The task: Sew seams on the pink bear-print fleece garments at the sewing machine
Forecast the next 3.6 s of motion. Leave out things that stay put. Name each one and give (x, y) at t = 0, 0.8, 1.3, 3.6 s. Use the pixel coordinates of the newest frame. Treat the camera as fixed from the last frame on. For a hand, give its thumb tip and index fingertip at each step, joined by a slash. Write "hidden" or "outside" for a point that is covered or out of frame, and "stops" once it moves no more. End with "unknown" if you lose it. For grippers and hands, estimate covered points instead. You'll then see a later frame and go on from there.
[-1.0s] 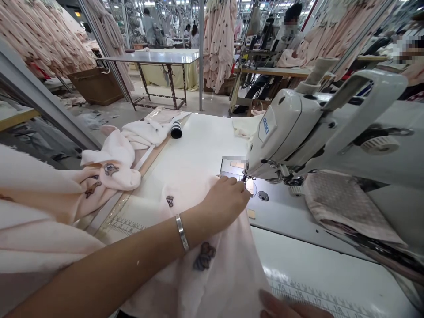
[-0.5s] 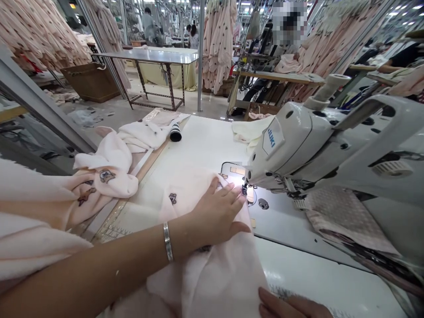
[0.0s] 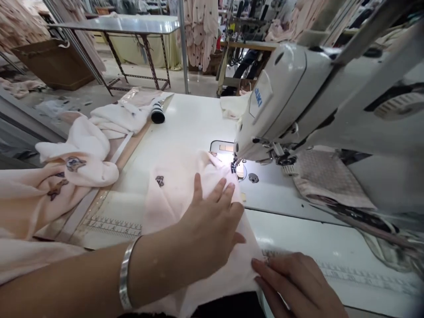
pink bear-print fleece garment: (185, 212) (184, 208) (181, 231) (149, 307)
left hand: (240, 224)/(236, 204) (239, 238)/(236, 211) (230, 212)/(231, 186) unknown

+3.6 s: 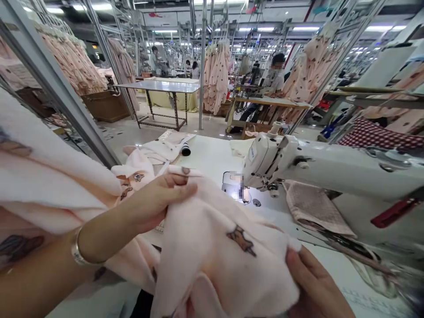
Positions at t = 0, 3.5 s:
pink bear-print fleece garment: (205, 243) (196, 214)
left hand: (199, 191)/(202, 189) (246, 243)/(249, 225)

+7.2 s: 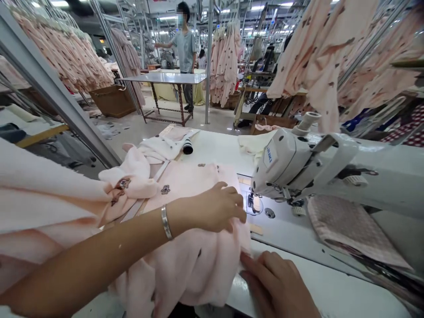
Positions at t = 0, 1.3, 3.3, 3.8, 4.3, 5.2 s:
pink bear-print fleece garment: (182, 247) (188, 257) hidden (183, 200) (185, 198) (188, 195)
left hand: (234, 222)/(238, 219) (238, 212)/(236, 214) unknown
right hand: (254, 275)/(243, 262) (256, 278)/(243, 276) unknown

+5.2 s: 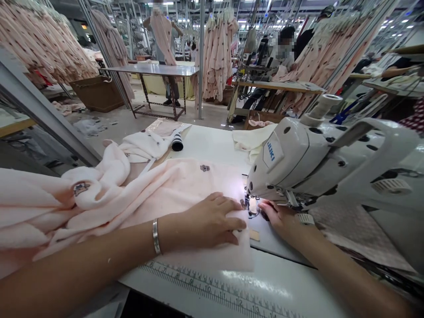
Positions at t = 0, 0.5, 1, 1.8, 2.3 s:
pink bear-print fleece garment: (176, 199) (177, 189) (178, 186) (180, 197) hidden
left hand: (240, 242)/(244, 228) (242, 230)/(244, 218) (206, 222)/(216, 209) (193, 253)/(211, 217) unknown

